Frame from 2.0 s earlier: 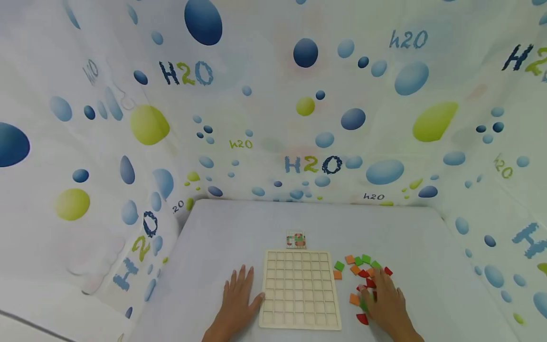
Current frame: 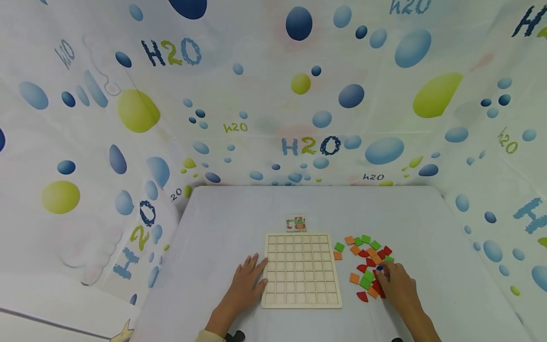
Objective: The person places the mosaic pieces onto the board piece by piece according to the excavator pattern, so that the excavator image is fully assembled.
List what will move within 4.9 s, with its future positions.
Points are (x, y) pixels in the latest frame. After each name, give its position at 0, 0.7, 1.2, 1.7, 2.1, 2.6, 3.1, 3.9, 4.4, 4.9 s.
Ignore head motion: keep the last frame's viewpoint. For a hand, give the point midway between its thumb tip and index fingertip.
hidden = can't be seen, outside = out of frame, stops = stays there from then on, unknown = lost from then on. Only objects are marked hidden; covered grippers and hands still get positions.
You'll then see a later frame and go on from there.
small dark blue semicircle mosaic piece: (379, 268) (383, 268) (383, 266) (382, 266) (382, 267) (382, 266) (382, 267) (378, 264) (369, 260) (348, 254)
right hand: (373, 271) (376, 272) (378, 271) (375, 268) (375, 269) (376, 269) (375, 268) (369, 268) (359, 264) (339, 257)

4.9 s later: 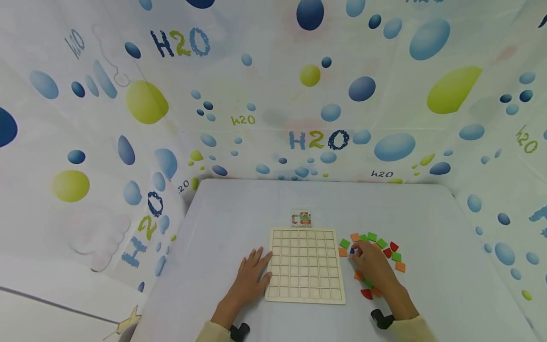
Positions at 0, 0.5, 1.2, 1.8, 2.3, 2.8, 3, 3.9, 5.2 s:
small dark blue semicircle mosaic piece: (353, 251) (333, 252) (330, 251) stops
right hand: (344, 253) (324, 255) stops

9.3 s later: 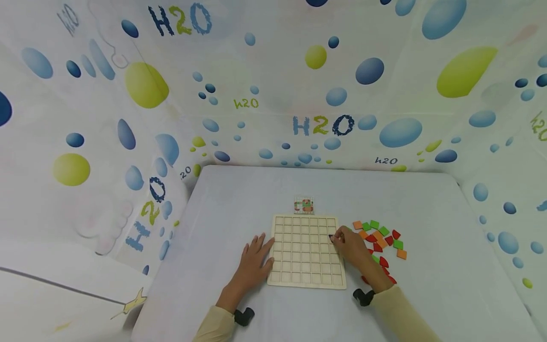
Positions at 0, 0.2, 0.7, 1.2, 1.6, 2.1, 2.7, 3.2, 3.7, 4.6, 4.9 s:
right hand: (327, 239) (327, 239) (326, 241) (325, 242) (326, 241) (356, 236) (377, 245) (377, 241) (379, 241) (381, 239) (371, 238)

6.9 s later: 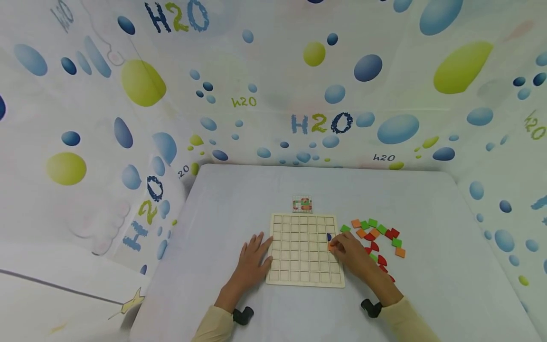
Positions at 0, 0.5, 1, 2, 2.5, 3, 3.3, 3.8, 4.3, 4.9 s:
right hand: (324, 249) (327, 239) (324, 238) (327, 238) (326, 237) (328, 239) (332, 235) (326, 237) stops

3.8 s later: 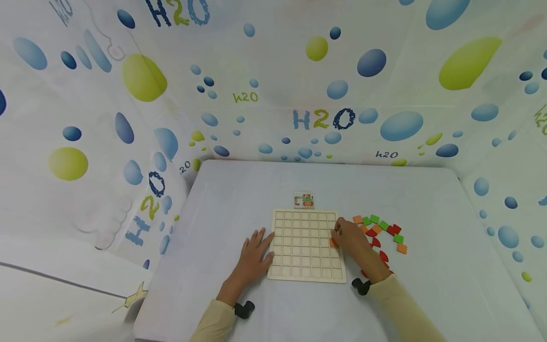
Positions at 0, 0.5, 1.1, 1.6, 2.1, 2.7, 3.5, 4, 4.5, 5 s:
green square mosaic piece: (398, 238) (398, 238) (398, 238) (398, 238) (398, 238) (398, 238) (398, 238) (398, 238) (399, 239) (384, 241)
right hand: (328, 233) (329, 232) (331, 236) (333, 234) (344, 234) (326, 232) (327, 232) (361, 231) (387, 237) (371, 241)

